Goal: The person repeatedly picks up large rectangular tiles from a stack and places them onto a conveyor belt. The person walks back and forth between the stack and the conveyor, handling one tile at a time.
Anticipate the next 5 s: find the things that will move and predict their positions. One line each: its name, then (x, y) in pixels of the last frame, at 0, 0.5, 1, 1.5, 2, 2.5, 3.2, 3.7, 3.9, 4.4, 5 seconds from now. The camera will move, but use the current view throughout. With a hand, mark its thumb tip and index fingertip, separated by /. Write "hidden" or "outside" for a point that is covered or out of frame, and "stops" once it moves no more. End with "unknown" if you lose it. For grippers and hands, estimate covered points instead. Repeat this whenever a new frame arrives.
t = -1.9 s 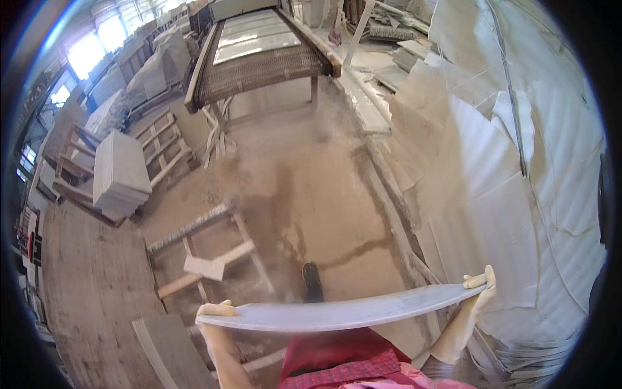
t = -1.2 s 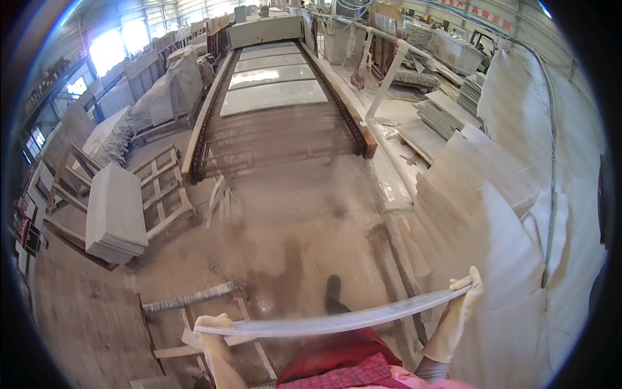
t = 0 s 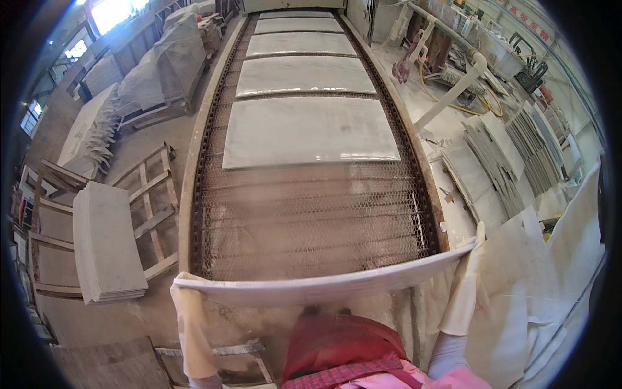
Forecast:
white rectangular marble tile: (330, 288) (325, 244) (322, 246) (330, 244) (329, 242) (322, 227) (324, 222) (303, 234) stops
left hand: (202, 282)/(200, 283) (212, 237)/(211, 232) (230, 304)/(228, 317) (227, 300)/(241, 308) (223, 294)/(236, 300) (220, 275)/(233, 282) (227, 272)/(240, 279) (233, 313)/(247, 319) (255, 355)/(269, 358) outside outside
right hand: (484, 226)/(469, 241) (449, 181)/(429, 191) (416, 177)/(406, 181) (416, 227)/(412, 235) (398, 271)/(388, 288) (394, 258)/(384, 271) (391, 255)/(387, 268) (388, 264)/(387, 269) (380, 267)/(380, 270) (382, 307)/(378, 306) outside

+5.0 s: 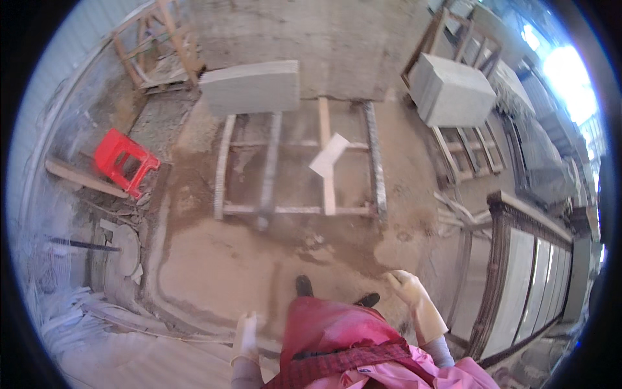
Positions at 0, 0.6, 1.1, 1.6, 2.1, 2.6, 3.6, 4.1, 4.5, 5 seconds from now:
white rectangular marble tile: (253, 94) (253, 94) (253, 94) (253, 94) (253, 94) (253, 94) (251, 97) (250, 97) (252, 102) (216, 105)
left hand: (253, 310)/(258, 316) (226, 347)/(233, 340) (165, 308)/(174, 307) (136, 271)/(146, 269) (131, 201)/(136, 205) (151, 167)/(155, 172) (196, 110)/(195, 114) (198, 108)/(197, 111) (203, 112)/(204, 113) (171, 97)/(171, 101)
right hand: (390, 277)/(391, 274) (262, 242)/(268, 238) (245, 204)/(250, 206) (220, 184)/(222, 187) (214, 184)/(221, 192) (229, 176)/(230, 187) (302, 78)/(315, 86) (301, 78)/(307, 88) (301, 87)/(296, 90) (276, 116)/(262, 119)

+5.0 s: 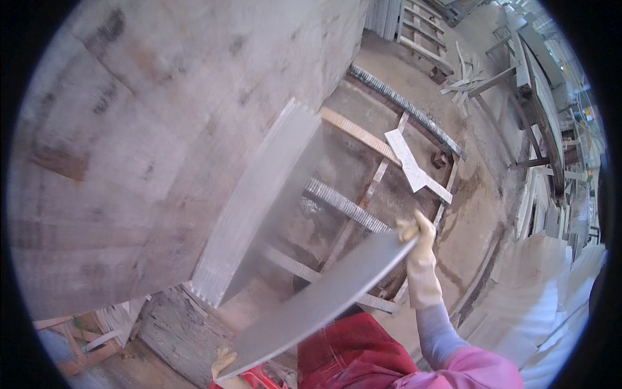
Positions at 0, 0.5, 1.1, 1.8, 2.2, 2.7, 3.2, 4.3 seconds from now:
white rectangular marble tile: (321, 300) (363, 372) outside (489, 378) (545, 319) (565, 250) (570, 197) (553, 146)
left hand: (225, 361)/(231, 361) (198, 352)/(205, 360) outside (478, 320)/(471, 326) (535, 266)/(536, 269) (552, 207)/(551, 212) (559, 155)/(558, 159) (524, 87)/(524, 89)
right hand: (421, 213)/(414, 235) (486, 320)/(473, 332) outside outside (537, 360)/(533, 359) (567, 283)/(562, 284) (574, 238)/(571, 238) (566, 179)/(561, 178)

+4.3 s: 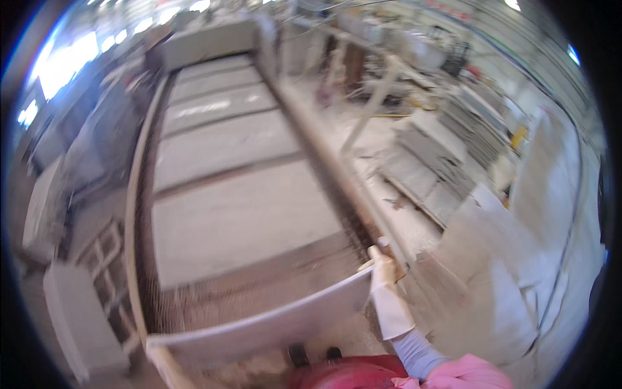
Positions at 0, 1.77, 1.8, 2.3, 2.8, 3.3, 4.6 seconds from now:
white rectangular marble tile: (272, 329) (269, 334) (269, 335) (271, 330) (270, 325) (257, 331) (252, 318)
left hand: (157, 324)/(161, 324) (192, 377)/(200, 368) (192, 377)/(200, 368) (190, 376)/(197, 368) (185, 372)/(195, 364) (191, 368)/(197, 359) (212, 358)/(214, 350)
right hand: (374, 247)/(363, 267) (375, 300)/(378, 302) (373, 302)/(376, 304) (374, 295)/(376, 299) (369, 288)/(374, 292) (372, 287)/(374, 286) (396, 295)/(389, 299)

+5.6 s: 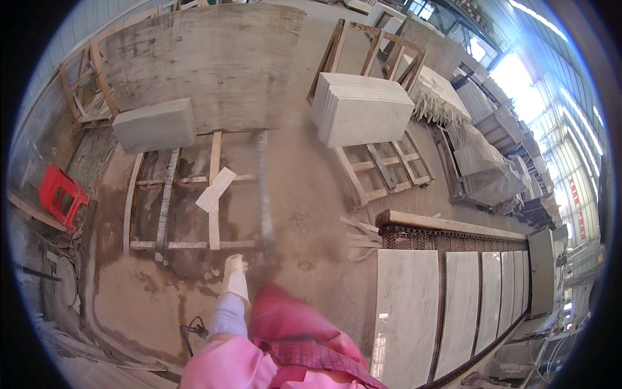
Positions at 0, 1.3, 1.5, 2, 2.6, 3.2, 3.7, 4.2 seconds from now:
left hand: (237, 253)/(241, 255) (128, 330)/(131, 330) (131, 347)/(136, 346) (121, 366)/(126, 361) (70, 293)/(77, 292) (63, 218)/(66, 221) (81, 190)/(84, 193) (86, 174)/(88, 179)

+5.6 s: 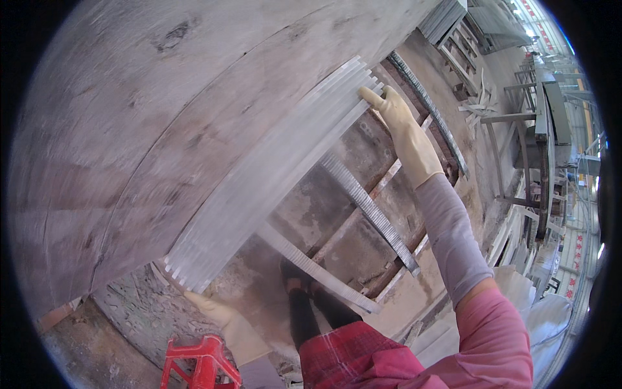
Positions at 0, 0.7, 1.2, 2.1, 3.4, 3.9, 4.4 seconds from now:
white rectangular marble tile: (274, 183) (274, 183) (274, 183) (285, 195) (276, 196) (273, 198) (273, 200)
right hand: (364, 94)/(373, 92) (365, 90)/(370, 91) (367, 91)/(369, 90) (375, 100)/(377, 102) (367, 81)/(376, 86) (372, 81)/(371, 88) (375, 82)/(374, 87)

